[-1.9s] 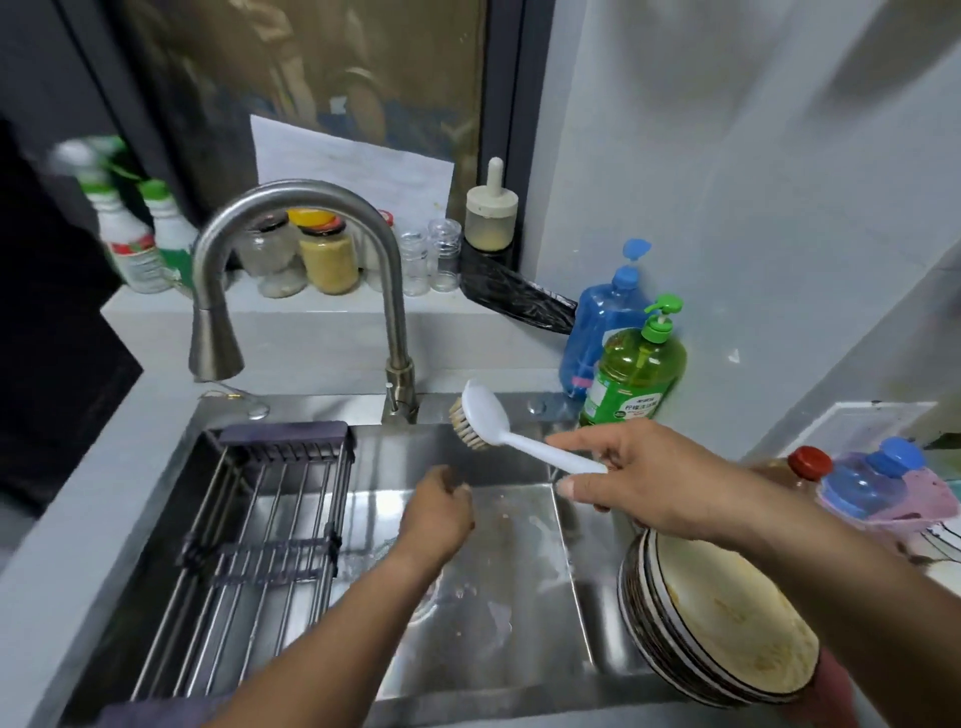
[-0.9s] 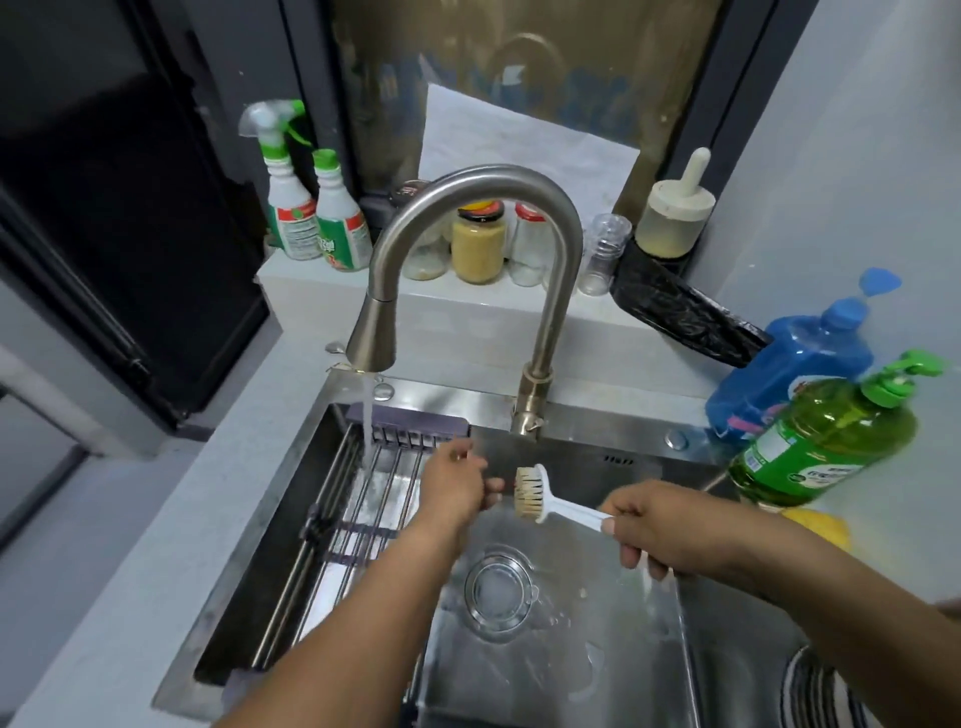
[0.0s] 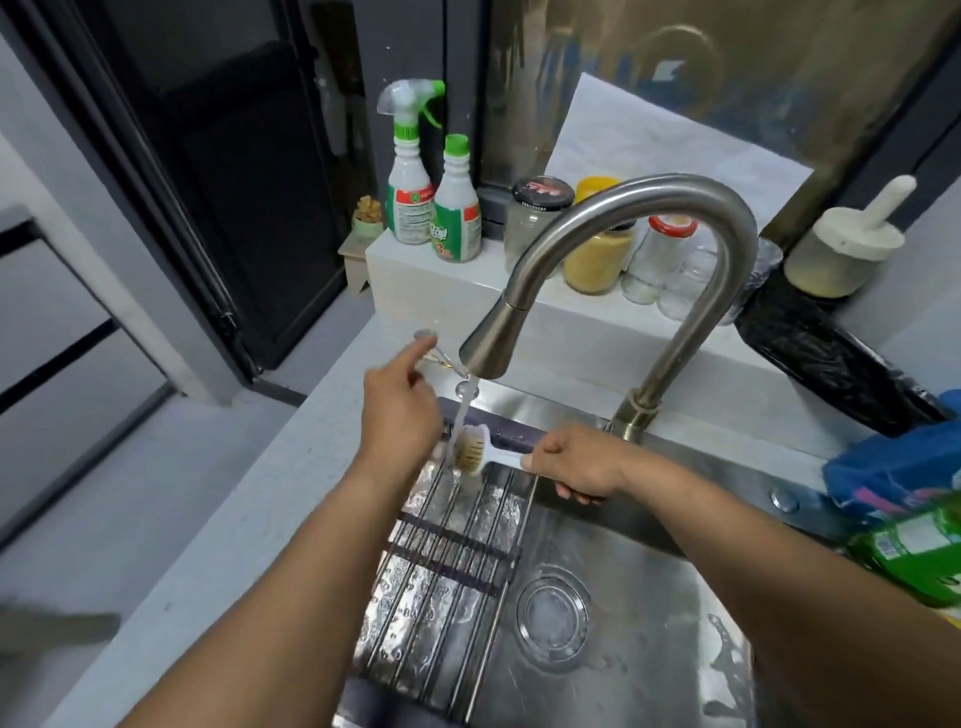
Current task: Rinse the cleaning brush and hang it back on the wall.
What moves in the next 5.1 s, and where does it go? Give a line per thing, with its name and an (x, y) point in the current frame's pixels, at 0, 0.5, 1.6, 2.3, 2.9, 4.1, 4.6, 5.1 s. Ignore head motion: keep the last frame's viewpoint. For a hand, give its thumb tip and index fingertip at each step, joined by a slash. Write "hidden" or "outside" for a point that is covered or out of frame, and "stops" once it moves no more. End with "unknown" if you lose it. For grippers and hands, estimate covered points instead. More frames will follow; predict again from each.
white dish brush with gray handle: (514, 459) (524, 458) (743, 634) (725, 632) (667, 635) (579, 564) (582, 569) (586, 581)
curved steel faucet spout: (646, 195) (664, 209) (766, 301) (768, 290) stops
left hand: (408, 381)/(433, 337) (445, 382)/(493, 347) (568, 511)/(606, 494) (561, 580)/(570, 551) (605, 592)/(603, 552) (554, 488)/(496, 455) (475, 500)/(493, 530) (511, 615)/(493, 571)
right hand: (520, 456)/(547, 480) (532, 455)/(556, 479) (748, 632)/(754, 658) (716, 599)/(708, 647) (654, 649)/(674, 674) (579, 614)/(592, 623) (658, 623)/(659, 593) (650, 544)/(654, 558)

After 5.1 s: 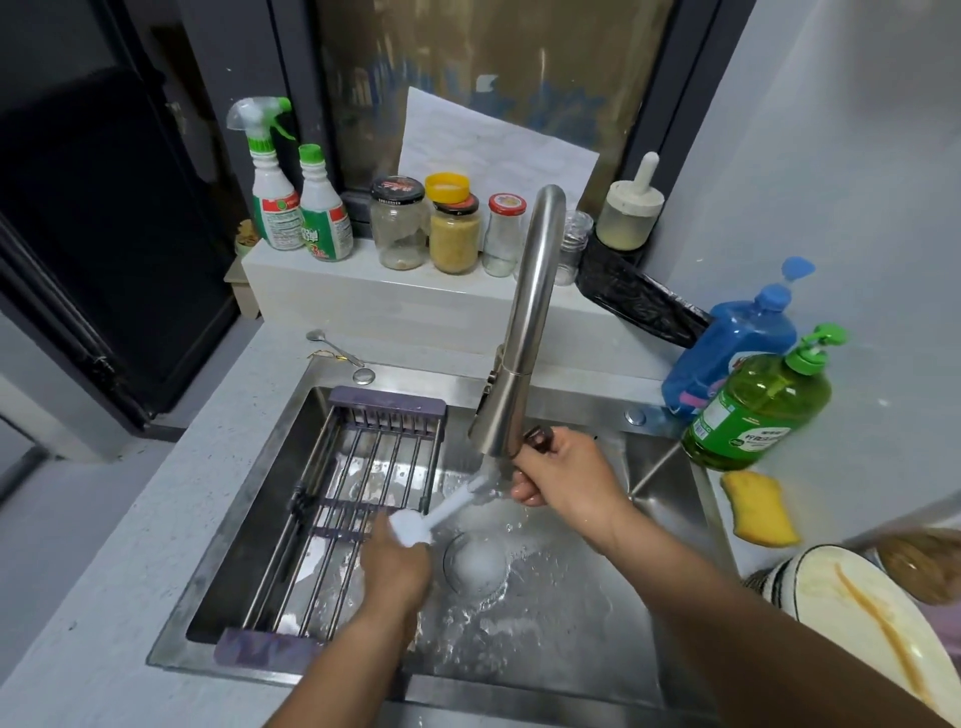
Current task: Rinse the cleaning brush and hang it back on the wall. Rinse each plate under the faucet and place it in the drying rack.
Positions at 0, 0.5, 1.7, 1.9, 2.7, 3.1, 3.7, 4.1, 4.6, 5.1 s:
white dish brush with gray handle: (468, 492) (554, 460) (806, 301) outside outside outside outside stops
white plate with thin dark rim: (877, 630) (877, 630) (877, 630) (877, 630) (877, 630) (877, 630) (877, 630) (877, 630) (877, 630) (885, 664)
left hand: (419, 546)/(402, 516) (483, 526)/(468, 494) (865, 330)/(877, 336) outside outside outside outside outside (845, 499)/(835, 493) (791, 553)/(767, 551)
right hand: (507, 446)/(512, 457) (604, 398)/(605, 410) (917, 212)/outside outside unknown

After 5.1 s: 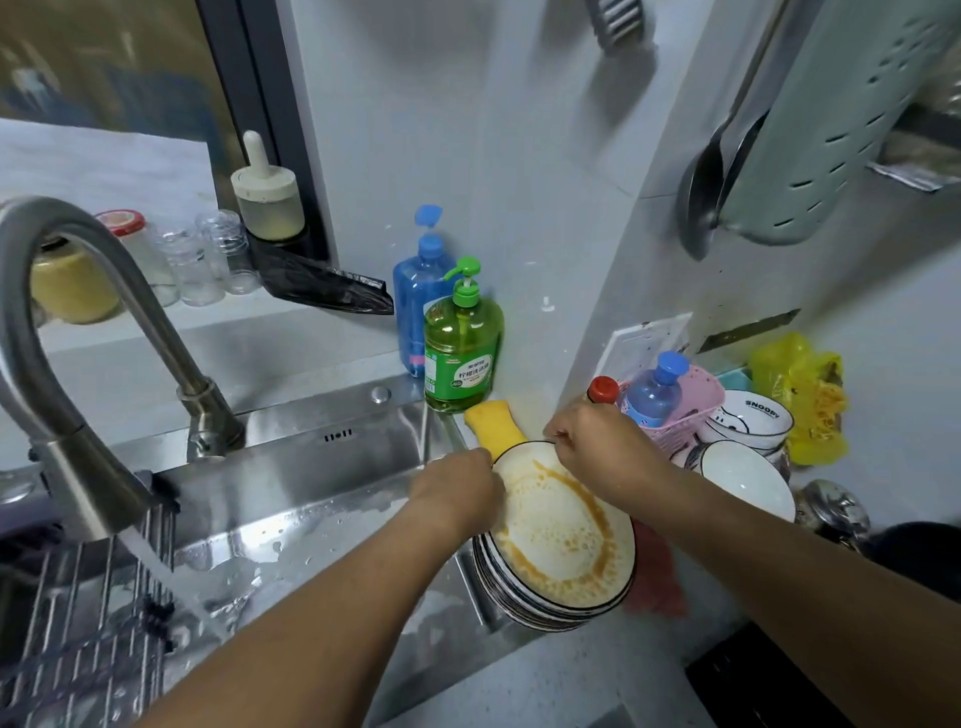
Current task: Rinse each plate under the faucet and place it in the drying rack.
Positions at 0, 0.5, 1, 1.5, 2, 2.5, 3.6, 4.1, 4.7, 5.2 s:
white plate with thin dark rim: (559, 525) (524, 480) (351, 498) (217, 568) (158, 578) (154, 607) (152, 596) (122, 620) (130, 611) (129, 609)
left hand: (488, 468)/(479, 473) (446, 448)/(443, 471) (284, 517)/(271, 534) (157, 618)/(132, 637) (94, 642)/(75, 640) (47, 610)/(83, 598) (48, 594)/(134, 585) (56, 594)/(105, 603) (92, 663)/(116, 626) (80, 627)/(112, 596)
right hand: (576, 445)/(575, 456) (526, 419)/(505, 417) (369, 454)/(348, 449) (288, 509)/(274, 511) (262, 508)/(277, 490) (262, 549)/(238, 521) (75, 670)/(55, 633) (200, 644)/(206, 626) (181, 545)/(215, 536) (166, 511)/(186, 504)

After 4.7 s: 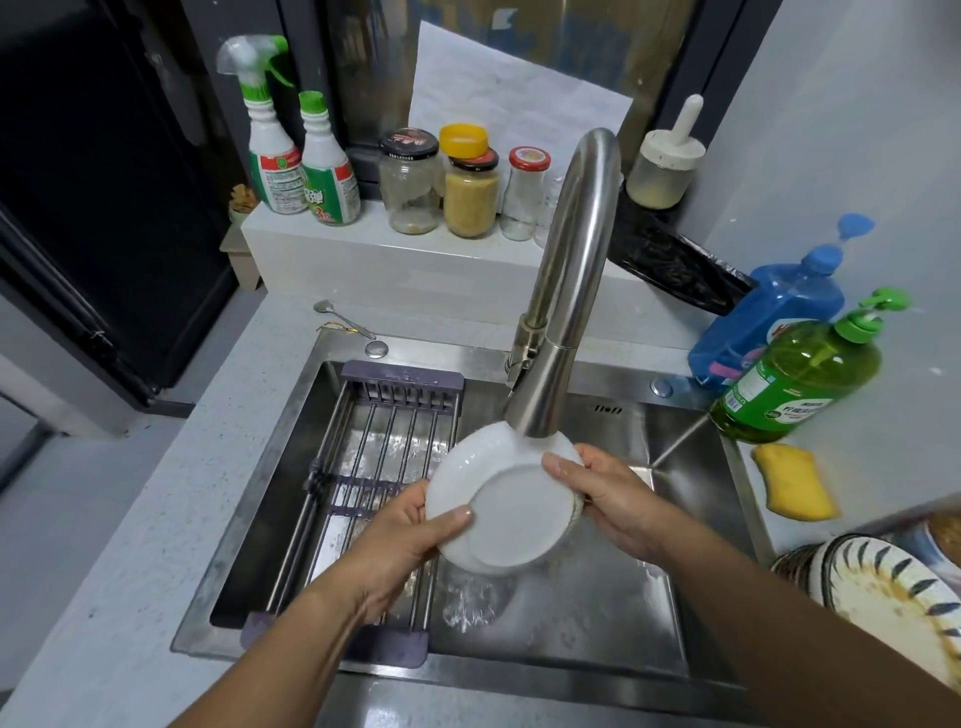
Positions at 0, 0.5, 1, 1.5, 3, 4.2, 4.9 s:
white plate with thin dark rim: (505, 498) (507, 498) (533, 508) (590, 498) (553, 501) (565, 499) (573, 530)
left hand: (470, 524)/(467, 498) (474, 493)/(476, 475) (477, 381)/(458, 318) (581, 384)/(577, 381) (532, 501)/(533, 477) (578, 493)/(573, 487) (581, 544)/(574, 498)
right hand: (544, 462)/(544, 462) (525, 425)/(527, 423) (538, 436)/(583, 467) (625, 423)/(631, 467) (580, 451)/(573, 479) (605, 465)/(583, 488) (554, 437)/(556, 447)

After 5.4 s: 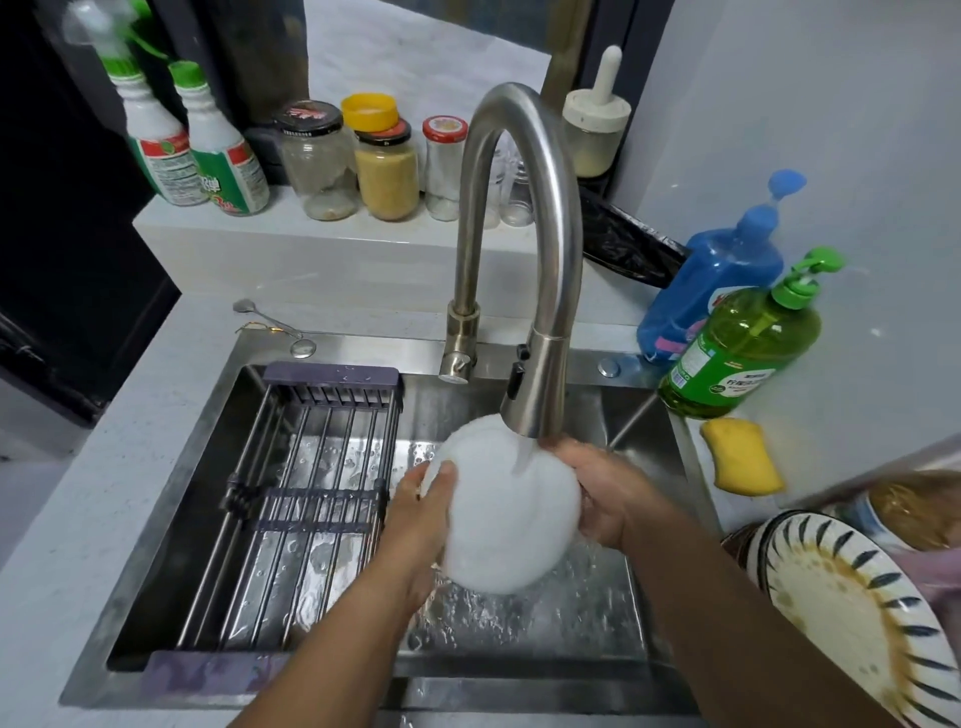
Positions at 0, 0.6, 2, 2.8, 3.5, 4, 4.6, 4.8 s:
white plate with thin dark rim: (503, 503) (474, 482) (483, 501) (500, 503) (375, 471) (318, 390) stops
left hand: (452, 461)/(437, 462) (428, 457)/(467, 476) (439, 512)/(439, 487) (435, 510)/(453, 504) (289, 446)/(336, 460) (228, 367)/(285, 402) (244, 354)/(290, 406) (247, 358)/(290, 407)
right hand: (531, 439)/(525, 456) (475, 535)/(460, 521) (538, 504)/(532, 507) (559, 451)/(543, 472) (460, 479)/(439, 476) (352, 394)/(374, 364) (356, 401)/(381, 376) (351, 402)/(369, 379)

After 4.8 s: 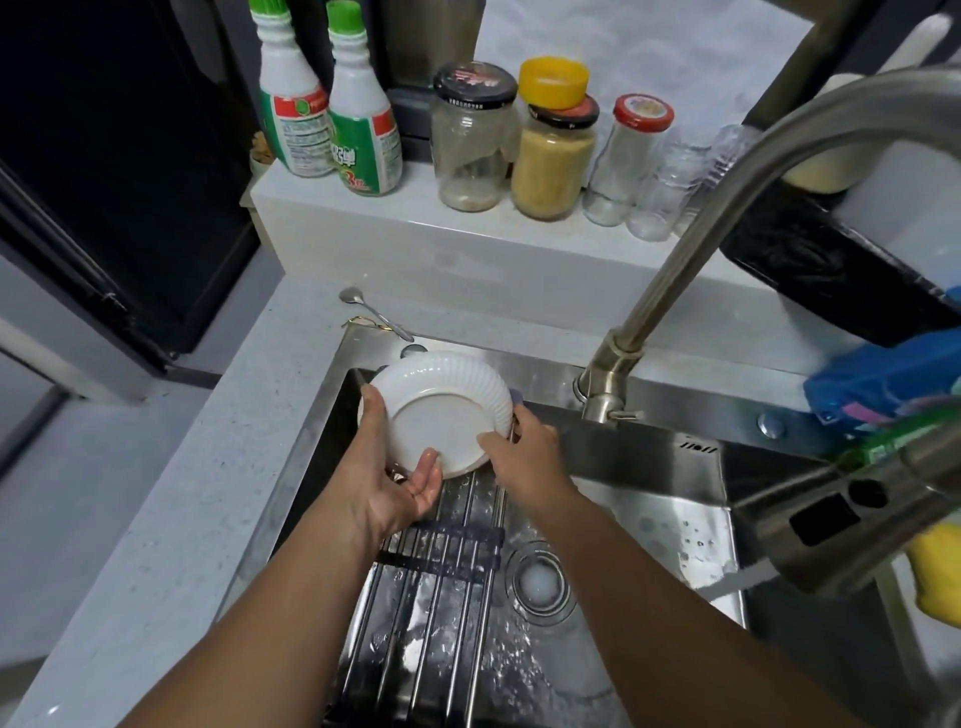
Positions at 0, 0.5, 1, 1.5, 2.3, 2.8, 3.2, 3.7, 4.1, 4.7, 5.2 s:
plate with blue petal pattern: outside outside outside outside outside outside outside outside outside outside (803, 629)
left hand: (372, 375)/(405, 431) (483, 441)/(492, 475) (670, 586)/(690, 586) outside outside outside outside outside outside outside (790, 606)/(811, 635)
right hand: (478, 437)/(492, 406) (563, 521)/(547, 530) (762, 621)/(727, 620) outside outside outside outside outside outside outside outside

